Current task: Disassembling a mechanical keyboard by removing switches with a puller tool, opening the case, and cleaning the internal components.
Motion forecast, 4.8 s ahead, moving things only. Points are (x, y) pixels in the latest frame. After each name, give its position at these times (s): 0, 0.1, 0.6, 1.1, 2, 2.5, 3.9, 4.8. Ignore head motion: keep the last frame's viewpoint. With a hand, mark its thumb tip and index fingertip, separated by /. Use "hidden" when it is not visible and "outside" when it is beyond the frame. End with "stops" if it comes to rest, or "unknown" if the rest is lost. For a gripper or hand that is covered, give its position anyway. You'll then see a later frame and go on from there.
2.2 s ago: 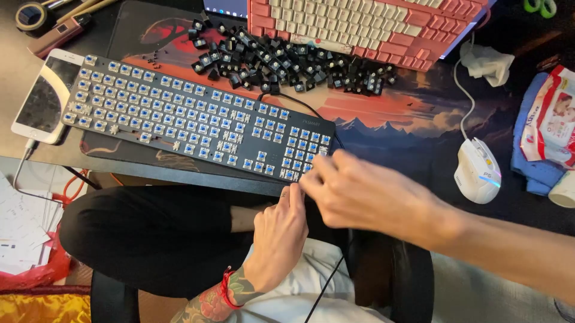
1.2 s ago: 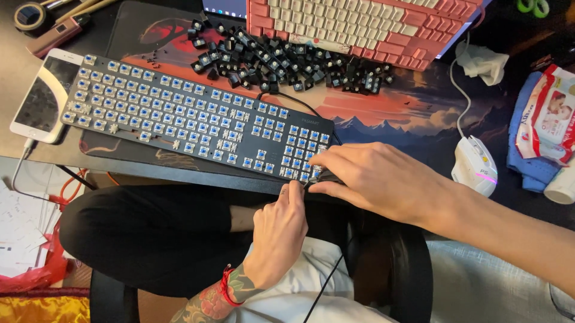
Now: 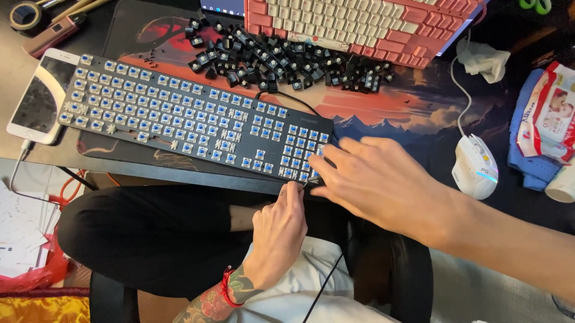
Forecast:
black-handled screwdriver: (313, 180) (309, 181) (308, 181) (319, 174) (343, 161) (343, 170) (330, 141) (363, 129)
left hand: (299, 196)/(296, 200) (299, 198)/(296, 202) (298, 198)/(296, 200) (296, 198)/(296, 198) (297, 198)/(295, 201) (301, 198)/(297, 202) (303, 203)/(300, 209) (213, 138)/(207, 149)
right hand: (313, 191)/(330, 171) (335, 169)/(334, 174) (319, 177)/(320, 174) (327, 194)/(297, 158) (342, 166)/(346, 156) (344, 178)/(345, 169) (336, 140)/(336, 132) (368, 122)/(364, 120)

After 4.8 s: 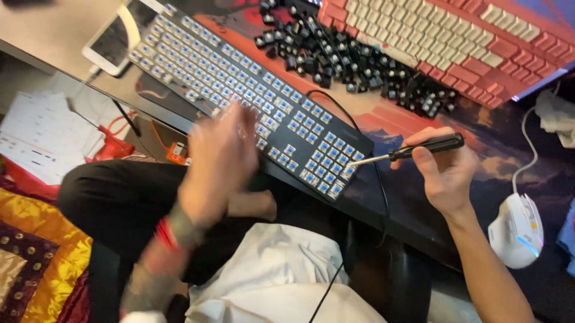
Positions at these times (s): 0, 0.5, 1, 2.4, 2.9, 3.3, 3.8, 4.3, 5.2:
black-handled screwdriver: (406, 153) (410, 144) (417, 142) (385, 165) (369, 175) (359, 168) (350, 170) hidden hidden
left hand: (254, 115)/(245, 124) (198, 8)/(205, 14) (190, 6)/(198, 7) (306, 208)/(322, 193) (307, 207)/(322, 197) (305, 204)/(322, 194) (304, 202)/(321, 197) (305, 211)/(324, 178) (309, 206)/(326, 186)
right hand: (414, 148)/(409, 144) (419, 139)/(414, 135) (426, 134)/(420, 133) (379, 170)/(382, 158) (353, 184)/(366, 172) (347, 179)/(384, 170) (391, 152)/(385, 167) (331, 187)/(362, 163) (332, 185)/(362, 172)

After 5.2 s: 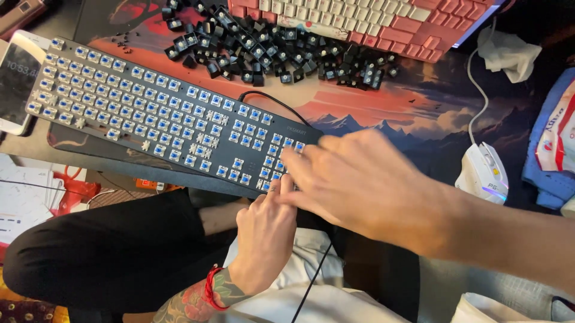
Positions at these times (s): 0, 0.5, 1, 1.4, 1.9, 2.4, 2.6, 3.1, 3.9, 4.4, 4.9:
left hand: (277, 211)/(287, 187) (273, 207)/(283, 188) (278, 199)/(284, 185) (275, 203)/(283, 197) (274, 203)/(283, 189) (276, 202)/(284, 187) (279, 205)/(283, 173) (278, 202)/(286, 192) (276, 195)/(286, 201) stops
right hand: (283, 194)/(309, 172) (351, 177)/(276, 146) (336, 193)/(281, 155) (314, 192)/(306, 192) (296, 176)/(309, 159) (312, 178)/(307, 180) (284, 183)/(302, 153) (347, 176)/(303, 157) (338, 172)/(328, 172) (318, 160)/(344, 165) (348, 175)/(326, 173)

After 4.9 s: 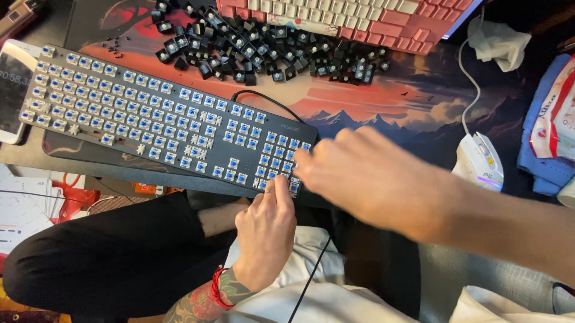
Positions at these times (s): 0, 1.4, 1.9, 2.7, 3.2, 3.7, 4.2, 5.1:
left hand: (272, 198)/(281, 196) (272, 197)/(279, 192) (269, 198)/(279, 197) (272, 191)/(281, 197) (274, 189)/(281, 193) (268, 197)/(279, 193) (281, 181)/(279, 199) (274, 198)/(279, 194)
right hand: (341, 171)/(320, 170) (331, 171)/(311, 172) (319, 169)/(324, 185) (329, 168)/(306, 179) (348, 175)/(303, 171) (321, 174)/(304, 186) (316, 179)/(292, 155) (304, 178)/(293, 150)

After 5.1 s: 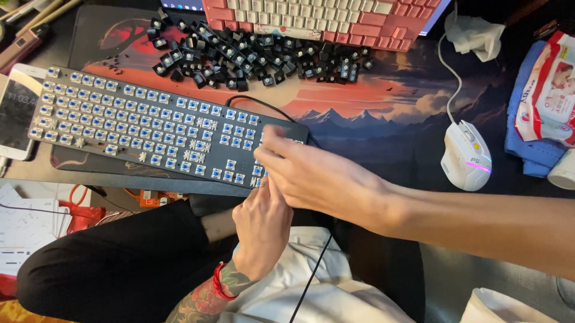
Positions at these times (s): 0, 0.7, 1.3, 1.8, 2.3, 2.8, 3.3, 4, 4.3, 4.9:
black-handled screwdriver: hidden hidden hidden (304, 142) (315, 146) (324, 130) (316, 149) hidden hidden hidden
left hand: (273, 196)/(277, 192) (270, 198)/(276, 188) (267, 197)/(276, 191) (280, 182)/(278, 193) (285, 180)/(278, 194) (284, 174)/(280, 193) (283, 174)/(279, 195) (267, 191)/(278, 194) (266, 192)/(278, 195) (276, 181)/(278, 191)
right hand: (297, 171)/(286, 146) (299, 164)/(297, 164) (298, 163)/(304, 155) (320, 141)/(308, 147) (363, 142)/(330, 144) (328, 136)/(318, 124) (331, 142)/(324, 146) (310, 154)/(317, 170) (311, 164)/(321, 173) (304, 161)/(313, 157)

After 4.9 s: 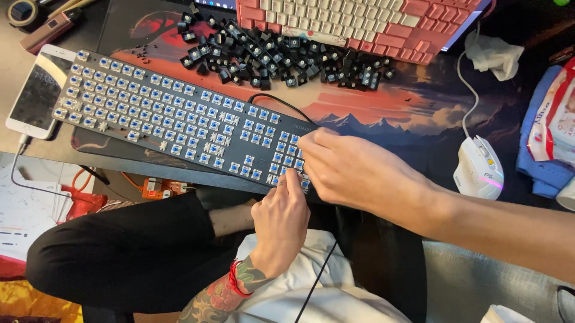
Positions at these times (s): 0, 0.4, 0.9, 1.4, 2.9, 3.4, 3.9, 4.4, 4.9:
black-handled screwdriver: hidden hidden hidden hidden (317, 140) (324, 105) (331, 140) stops
left hand: (292, 181)/(294, 191) (290, 180)/(293, 191) (283, 189)/(291, 192) (284, 192)/(289, 191) (299, 181)/(293, 196) (299, 185)/(294, 196) (281, 218)/(292, 205) (287, 211)/(292, 203) (284, 218)/(294, 195)
right hand: (325, 163)/(333, 160) (335, 159)/(340, 161) (325, 160)/(329, 155) (317, 164)/(324, 165) (351, 131)/(336, 132) (326, 114)/(324, 109) (334, 148)/(330, 138) stops

